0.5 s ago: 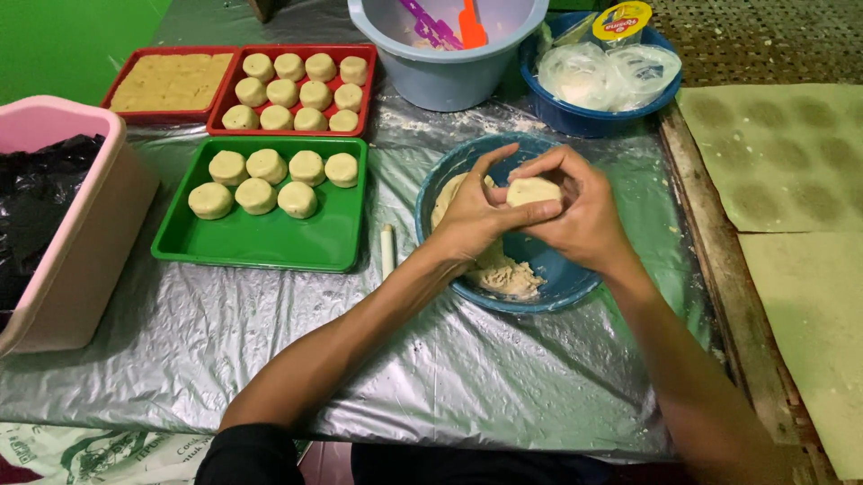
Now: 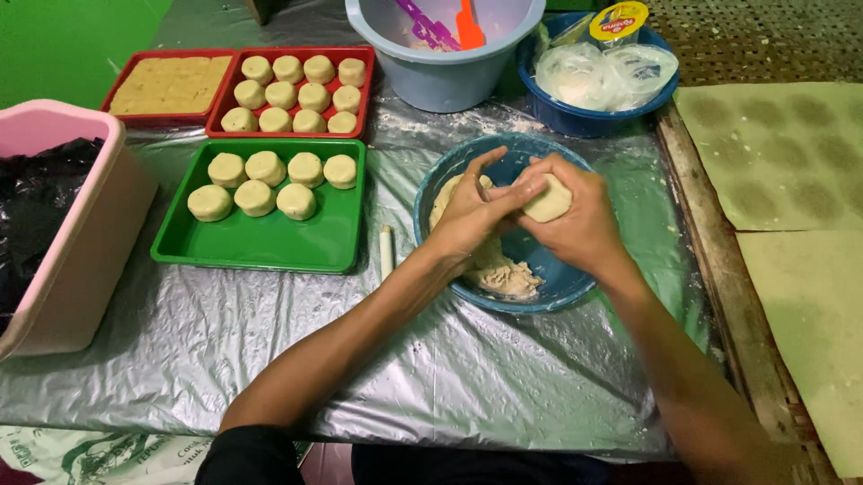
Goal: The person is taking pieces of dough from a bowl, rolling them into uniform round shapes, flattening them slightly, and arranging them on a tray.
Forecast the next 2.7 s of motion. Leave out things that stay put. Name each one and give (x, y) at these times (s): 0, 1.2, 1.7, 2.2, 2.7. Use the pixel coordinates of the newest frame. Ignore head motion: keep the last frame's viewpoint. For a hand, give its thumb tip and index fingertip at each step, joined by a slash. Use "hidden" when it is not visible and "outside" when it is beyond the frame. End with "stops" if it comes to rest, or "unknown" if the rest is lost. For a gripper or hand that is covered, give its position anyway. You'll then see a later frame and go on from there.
round dough piece: (546, 198) (517, 191) (522, 195) (531, 201) (520, 201)
left hand: (532, 187)/(503, 155) (544, 198)/(508, 158) (539, 210)/(499, 154) (543, 209)/(505, 151) (547, 218)/(505, 148)
right hand: (512, 214)/(518, 184) (501, 226)/(501, 170) (498, 227)/(498, 177) (498, 220)/(502, 194) (497, 233)/(501, 189)

